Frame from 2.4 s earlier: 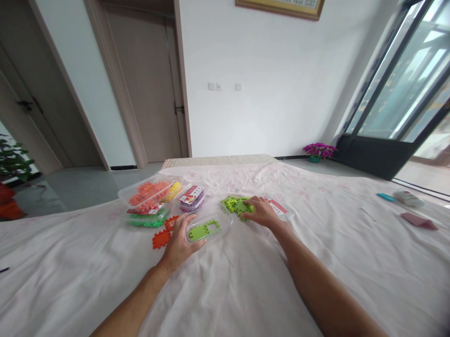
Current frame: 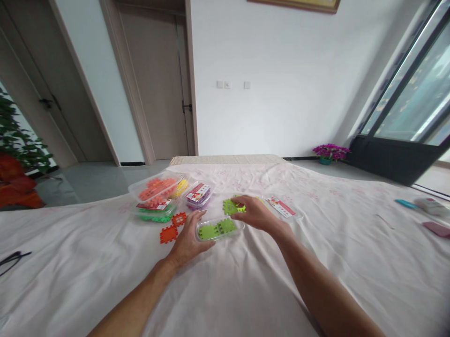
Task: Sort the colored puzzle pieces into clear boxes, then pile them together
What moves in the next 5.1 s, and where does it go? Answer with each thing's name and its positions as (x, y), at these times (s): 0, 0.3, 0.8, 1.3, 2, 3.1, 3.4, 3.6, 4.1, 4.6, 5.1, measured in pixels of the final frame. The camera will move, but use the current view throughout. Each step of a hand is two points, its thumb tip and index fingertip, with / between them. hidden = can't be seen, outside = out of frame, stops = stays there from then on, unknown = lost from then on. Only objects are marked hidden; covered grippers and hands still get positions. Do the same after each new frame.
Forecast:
solid green puzzle piece: (230, 207) (211, 226) (209, 229) hidden hidden hidden hidden hidden hidden hidden hidden
green puzzle piece with holes: hidden hidden hidden (253, 202) (237, 207) (227, 225) stops
green window puzzle piece: hidden hidden hidden hidden hidden (251, 216) (255, 226) (255, 226) (253, 225) (231, 210) (209, 228)
right hand: (233, 216)/(229, 203) (216, 234)/(212, 220) (252, 202)/(252, 193) (253, 206)/(252, 193) (234, 214)/(229, 204) (256, 223)/(251, 212) (257, 214)/(255, 210) (257, 224)/(253, 213) (258, 237)/(247, 220) (234, 217)/(225, 203) (218, 221)/(210, 212)

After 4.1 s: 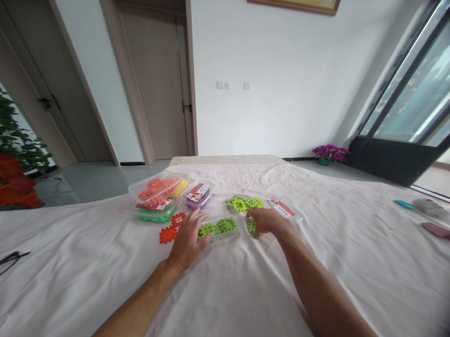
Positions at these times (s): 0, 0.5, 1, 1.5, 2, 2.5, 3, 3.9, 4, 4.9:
green window puzzle piece: (252, 226) (231, 210) (209, 228) stops
green frame puzzle piece: hidden hidden hidden hidden (261, 211) (255, 205) (230, 217) (229, 224) (229, 224) hidden
green frame puzzle piece: hidden hidden hidden hidden hidden (257, 218) (256, 217) (255, 216) (254, 211) (229, 224)
right hand: (258, 237)/(247, 220) (234, 217)/(225, 203) (218, 222)/(210, 212) (266, 211)/(259, 205) (266, 220)/(261, 208) (257, 213)/(257, 203) (232, 227)/(228, 211) (261, 224)/(260, 216) (258, 219)/(257, 211) (248, 210)/(242, 206)

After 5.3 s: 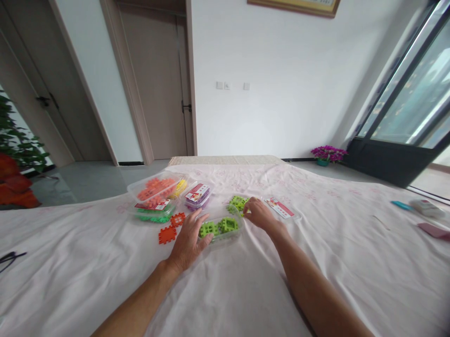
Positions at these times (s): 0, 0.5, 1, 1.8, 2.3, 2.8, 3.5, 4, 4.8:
green frame puzzle piece: (243, 212) (244, 209) (236, 202) (230, 222) (230, 222) (230, 222) (230, 222) (230, 222) hidden
green frame puzzle piece: hidden hidden hidden hidden (250, 203) (254, 199) (228, 219) stops
right hand: (247, 215)/(244, 214) (246, 217)/(244, 206) (240, 209)/(237, 198) (249, 202)/(244, 196) (252, 212)/(250, 204) (256, 205)/(256, 192) (221, 223)/(212, 209) (249, 207)/(245, 201) (259, 210)/(256, 210)

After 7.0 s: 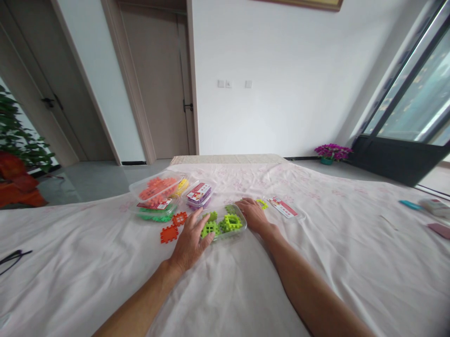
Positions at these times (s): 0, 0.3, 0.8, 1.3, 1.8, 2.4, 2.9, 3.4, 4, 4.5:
green window puzzle piece: (231, 209) (234, 202) (232, 194) (226, 211) (226, 211) (226, 211) hidden hidden hidden hidden
green window puzzle piece: hidden hidden hidden hidden (249, 205) (244, 196) (228, 213) stops
right hand: (238, 211)/(233, 209) (242, 203)/(240, 206) (242, 193)/(237, 193) (241, 198)/(235, 198) (251, 210)/(249, 200) (247, 200)/(244, 189) (233, 206)/(225, 201) (234, 206)/(229, 209) (235, 208)/(229, 209) (264, 196)/(257, 193)

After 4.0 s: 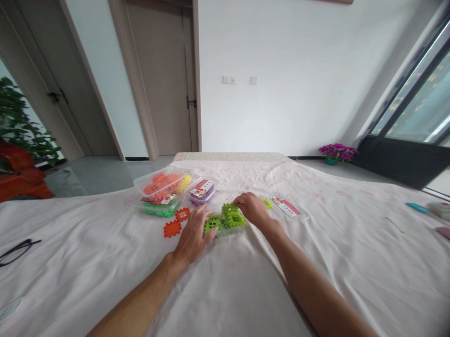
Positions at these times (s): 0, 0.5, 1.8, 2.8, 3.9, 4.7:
green puzzle piece with holes: (251, 204) (251, 204) (223, 204) (218, 212) stops
right hand: (238, 205)/(232, 206) (267, 194)/(260, 191) (230, 199)/(225, 200) (228, 208)/(224, 208) (229, 208)/(219, 207) (236, 199)/(227, 195)

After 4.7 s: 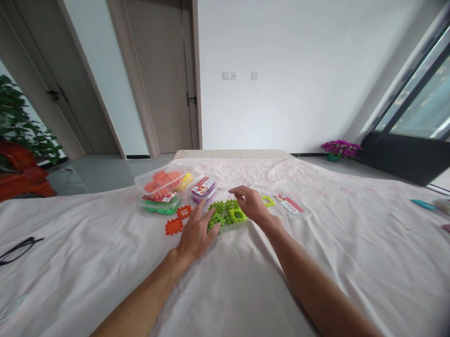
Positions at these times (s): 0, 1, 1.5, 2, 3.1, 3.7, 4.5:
clear lid with red and white label: (290, 204) (290, 204) (290, 204) hidden (282, 204) (272, 203) (226, 213)
lime frame puzzle piece: (267, 201) (256, 205) (251, 207) (247, 190) (233, 207) (233, 207) hidden
left hand: (218, 223)/(217, 209) (218, 223)/(214, 207) (218, 223)/(213, 206) (218, 223)/(214, 205) (217, 223)/(213, 205) (216, 222)/(209, 203) (208, 215)/(205, 202)

